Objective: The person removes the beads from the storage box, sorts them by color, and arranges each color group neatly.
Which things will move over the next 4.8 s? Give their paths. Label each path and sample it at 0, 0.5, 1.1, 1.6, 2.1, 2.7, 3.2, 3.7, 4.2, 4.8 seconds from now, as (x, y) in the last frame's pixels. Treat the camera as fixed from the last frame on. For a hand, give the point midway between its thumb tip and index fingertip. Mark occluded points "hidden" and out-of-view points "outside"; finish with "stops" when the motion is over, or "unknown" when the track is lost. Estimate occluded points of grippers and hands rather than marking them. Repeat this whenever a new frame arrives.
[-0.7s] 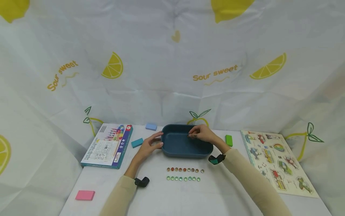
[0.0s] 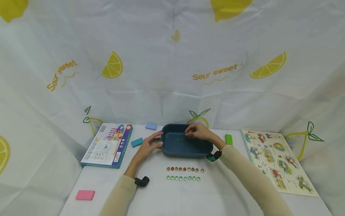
green glass bead: hidden hidden hidden (169, 139) (188, 150) (203, 178) stops
right hand: (190, 135) (178, 136) (172, 142) (172, 140) (192, 153) (208, 182) (207, 181) (208, 164) (193, 136) (186, 133)

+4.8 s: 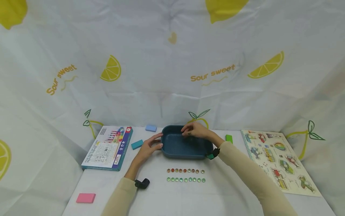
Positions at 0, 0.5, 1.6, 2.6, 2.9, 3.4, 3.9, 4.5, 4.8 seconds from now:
amber glass bead: hidden hidden (178, 138) (201, 160) (209, 170) stops
right hand: (186, 134) (183, 136) (182, 139) (205, 162) (213, 173) (213, 168) (197, 138) (188, 136) (184, 137)

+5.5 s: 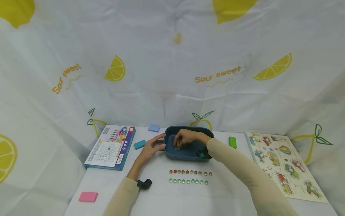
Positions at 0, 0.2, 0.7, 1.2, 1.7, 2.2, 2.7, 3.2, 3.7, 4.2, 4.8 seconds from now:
amber glass bead: (176, 149) (176, 149) (175, 152) (175, 154) (175, 154) (176, 152) (195, 151) (217, 172) stops
right hand: (181, 148) (181, 150) (180, 154) (180, 156) (180, 157) (181, 154) (200, 153) (223, 174) (220, 176) (221, 171) (199, 140)

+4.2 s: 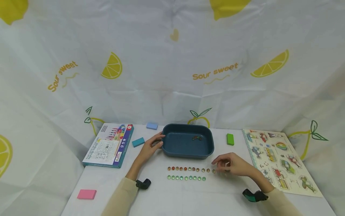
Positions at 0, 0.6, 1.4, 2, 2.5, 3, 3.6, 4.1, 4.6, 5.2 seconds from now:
amber glass bead: hidden hidden hidden hidden (169, 141) (171, 138) (205, 152) (219, 171) stops
right hand: (219, 168) (197, 137) (188, 140) (181, 149) (173, 144) (174, 140) (210, 155) (224, 174) (224, 171) (199, 138)

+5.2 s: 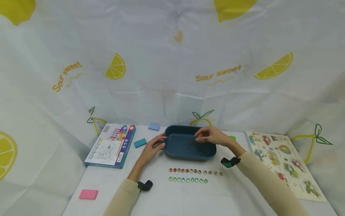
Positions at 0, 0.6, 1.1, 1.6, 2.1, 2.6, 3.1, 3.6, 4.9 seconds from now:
red-amber glass bead: (191, 143) (188, 143) (185, 143) (184, 144) (182, 144) (193, 140) (225, 168) (226, 174) (226, 175)
right hand: (201, 139) (188, 137) (189, 142) (188, 146) (186, 146) (198, 142) (230, 170) (230, 176) (200, 138)

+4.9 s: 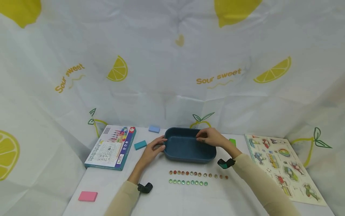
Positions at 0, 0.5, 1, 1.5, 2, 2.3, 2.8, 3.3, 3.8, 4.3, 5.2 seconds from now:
red-amber glass bead: hidden hidden (196, 144) (192, 151) (193, 154) (193, 150) (215, 162) (231, 177) stops
right hand: (200, 140) (199, 142) (199, 144) (198, 154) (199, 156) (198, 153) (221, 165) (235, 180) (236, 178) (214, 145) (193, 137)

